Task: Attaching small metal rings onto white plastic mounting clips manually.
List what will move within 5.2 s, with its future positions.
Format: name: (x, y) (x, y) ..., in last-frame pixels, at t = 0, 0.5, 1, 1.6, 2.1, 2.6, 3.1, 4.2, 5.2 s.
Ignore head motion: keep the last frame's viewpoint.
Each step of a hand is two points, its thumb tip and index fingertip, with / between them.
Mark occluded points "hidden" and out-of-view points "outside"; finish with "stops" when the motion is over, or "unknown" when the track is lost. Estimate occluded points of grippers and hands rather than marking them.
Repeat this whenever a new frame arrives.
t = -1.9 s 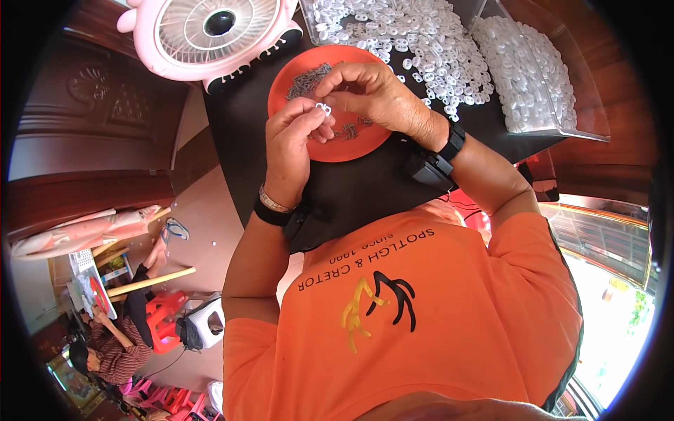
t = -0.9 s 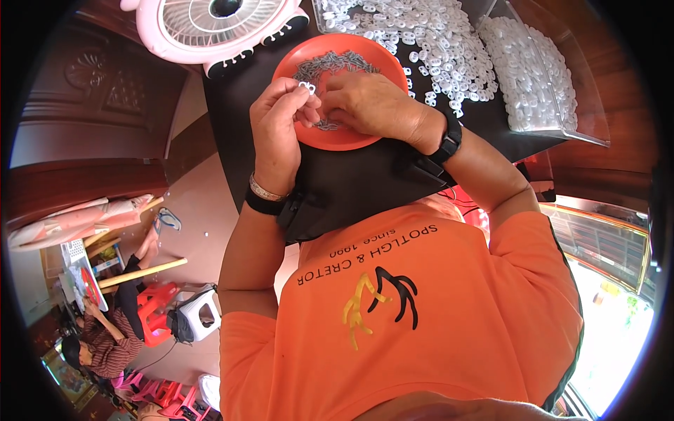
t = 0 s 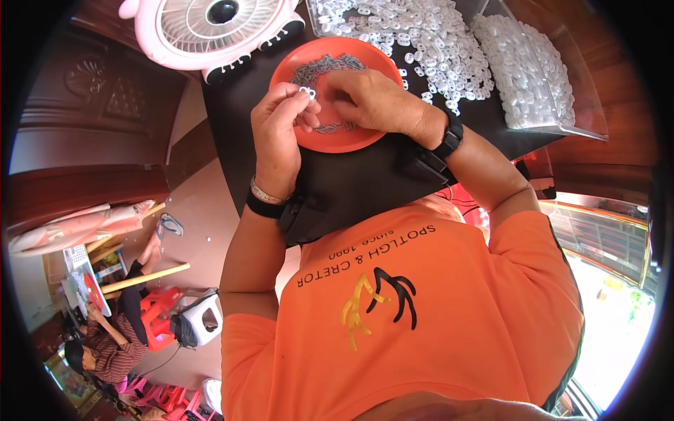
white plastic clip: (315, 96) (321, 99) (329, 105) (328, 105) (332, 108) (337, 110) (323, 95) (316, 95) (322, 94)
right hand: (340, 104)/(331, 95) (337, 85)/(325, 80) (334, 95)/(326, 87) (335, 96)/(327, 89) (335, 101)/(329, 95) (337, 99)/(328, 94) (354, 52)/(350, 50) (388, 40)/(386, 37) (332, 88)/(321, 84)

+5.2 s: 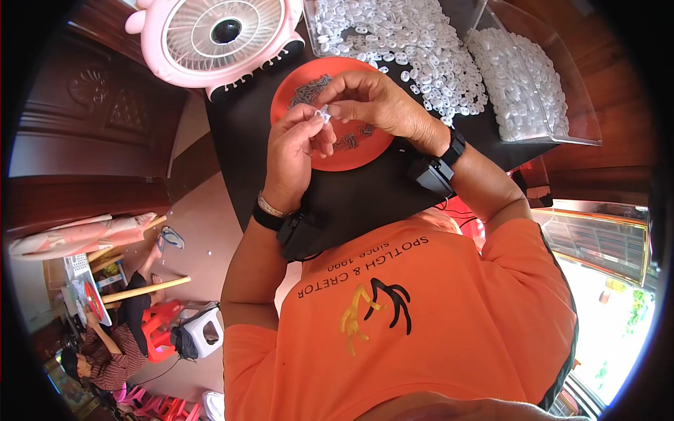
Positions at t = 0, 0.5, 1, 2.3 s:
right hand: (331, 108)/(321, 104) (334, 101)/(324, 98) (338, 96)/(326, 95) (336, 103)/(328, 102)

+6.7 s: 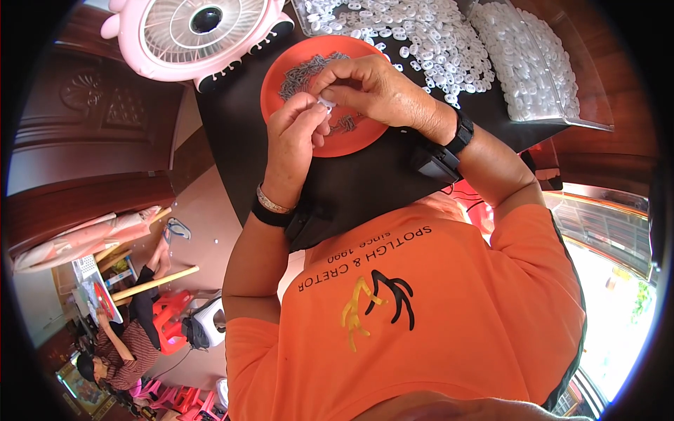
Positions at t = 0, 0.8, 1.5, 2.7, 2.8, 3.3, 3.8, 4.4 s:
white plastic clip cover: (326, 101) (326, 101) (322, 99) (321, 97) (322, 99) (321, 98) (320, 103) (316, 110)
left hand: (319, 105)/(327, 116) (318, 104)/(327, 115) (312, 102)/(322, 114) (307, 100)/(320, 103) (308, 100)/(321, 104) (309, 98)/(322, 106) (303, 102)/(318, 115) (300, 106)/(319, 116)
right hand: (328, 95)/(318, 95) (329, 94)/(317, 95) (327, 95)/(316, 92) (324, 114)/(308, 90) (325, 116)/(307, 93) (322, 123)/(313, 91) (318, 122)/(314, 103) (319, 125)/(313, 108)

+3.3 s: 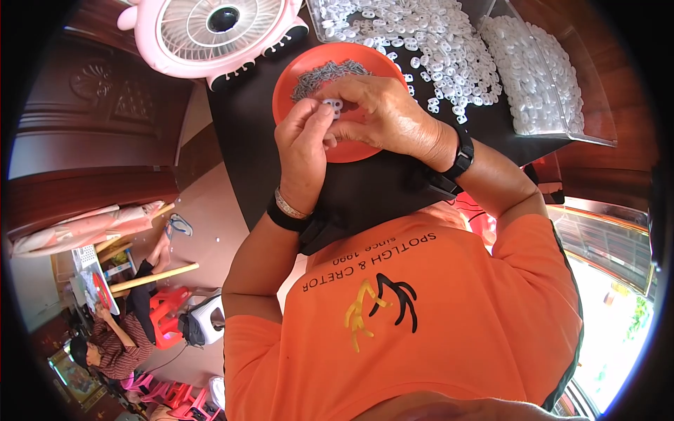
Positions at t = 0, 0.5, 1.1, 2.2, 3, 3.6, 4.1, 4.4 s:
left hand: (321, 103)/(333, 113) (315, 107)/(329, 121) (312, 111)/(330, 122) (311, 103)/(327, 114) (323, 102)/(336, 109) (309, 96)/(323, 99) (297, 94)/(308, 99) (309, 96)/(321, 99)
right hand: (332, 129)/(325, 98) (329, 128)/(326, 109) (329, 130)/(324, 114) (424, 52)/(416, 43) (371, 85)/(372, 79) (322, 98)/(326, 94) (352, 118)/(348, 108) (328, 95)/(328, 90)

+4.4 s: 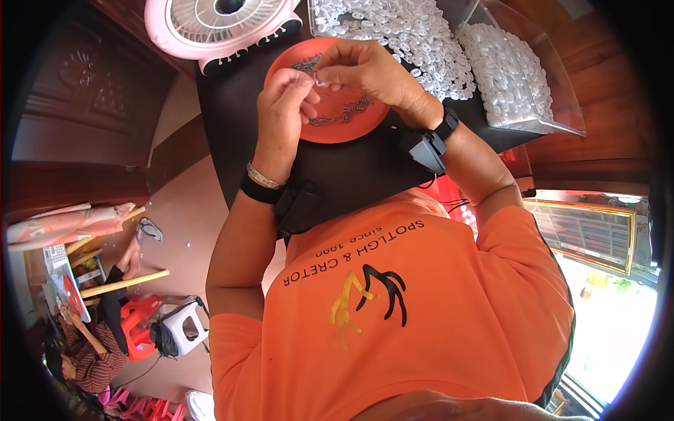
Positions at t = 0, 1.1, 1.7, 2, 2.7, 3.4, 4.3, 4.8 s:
white plastic clip: (319, 81) (298, 78) (307, 85) (303, 84) (305, 84) (304, 82) (263, 76) (278, 107)
left hand: (302, 79)/(313, 84) (293, 82)/(296, 91) (301, 88)/(305, 99) (299, 88)/(301, 97) (298, 87)/(303, 100) (298, 85)/(304, 96) (258, 81)/(263, 87) (274, 111)/(279, 116)
right hand: (320, 80)/(319, 78) (328, 92)/(327, 84) (331, 84)/(332, 77) (331, 91)/(328, 86) (333, 93)/(332, 88) (327, 104)/(326, 97) (315, 77)/(317, 71) (297, 72)/(290, 69)

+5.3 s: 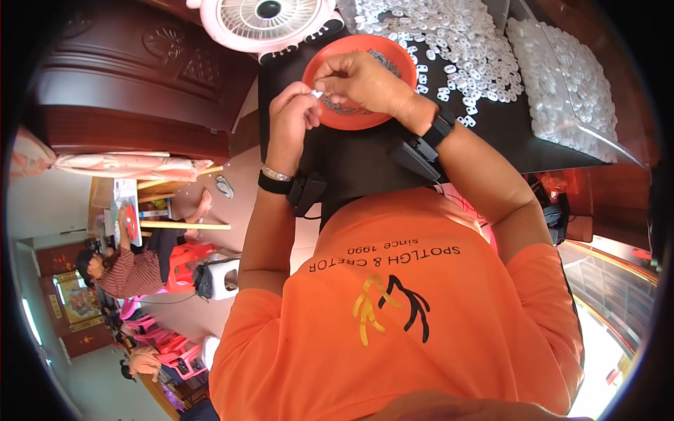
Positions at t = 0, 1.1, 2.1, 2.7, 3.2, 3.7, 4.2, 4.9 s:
white plastic clip: (316, 94) (322, 80) (326, 84) (328, 86) (328, 86) (327, 87) (329, 79) (354, 98)
small metal pin: hidden (326, 73) (327, 80) (328, 81) (328, 82) (329, 78) (329, 75) (355, 93)
left hand: (310, 96)/(314, 102) (319, 82)/(325, 93) (324, 86)/(329, 98) (325, 87)/(329, 101) (326, 88)/(330, 101) (326, 88)/(332, 101) (329, 82)/(331, 94) (349, 97)/(352, 112)
right hand: (319, 85)/(319, 88) (327, 60)/(332, 71) (326, 74)/(330, 81) (326, 74)/(331, 81) (327, 74)/(331, 82) (328, 79)/(335, 87) (359, 34)/(365, 35) (432, 57)/(431, 51)

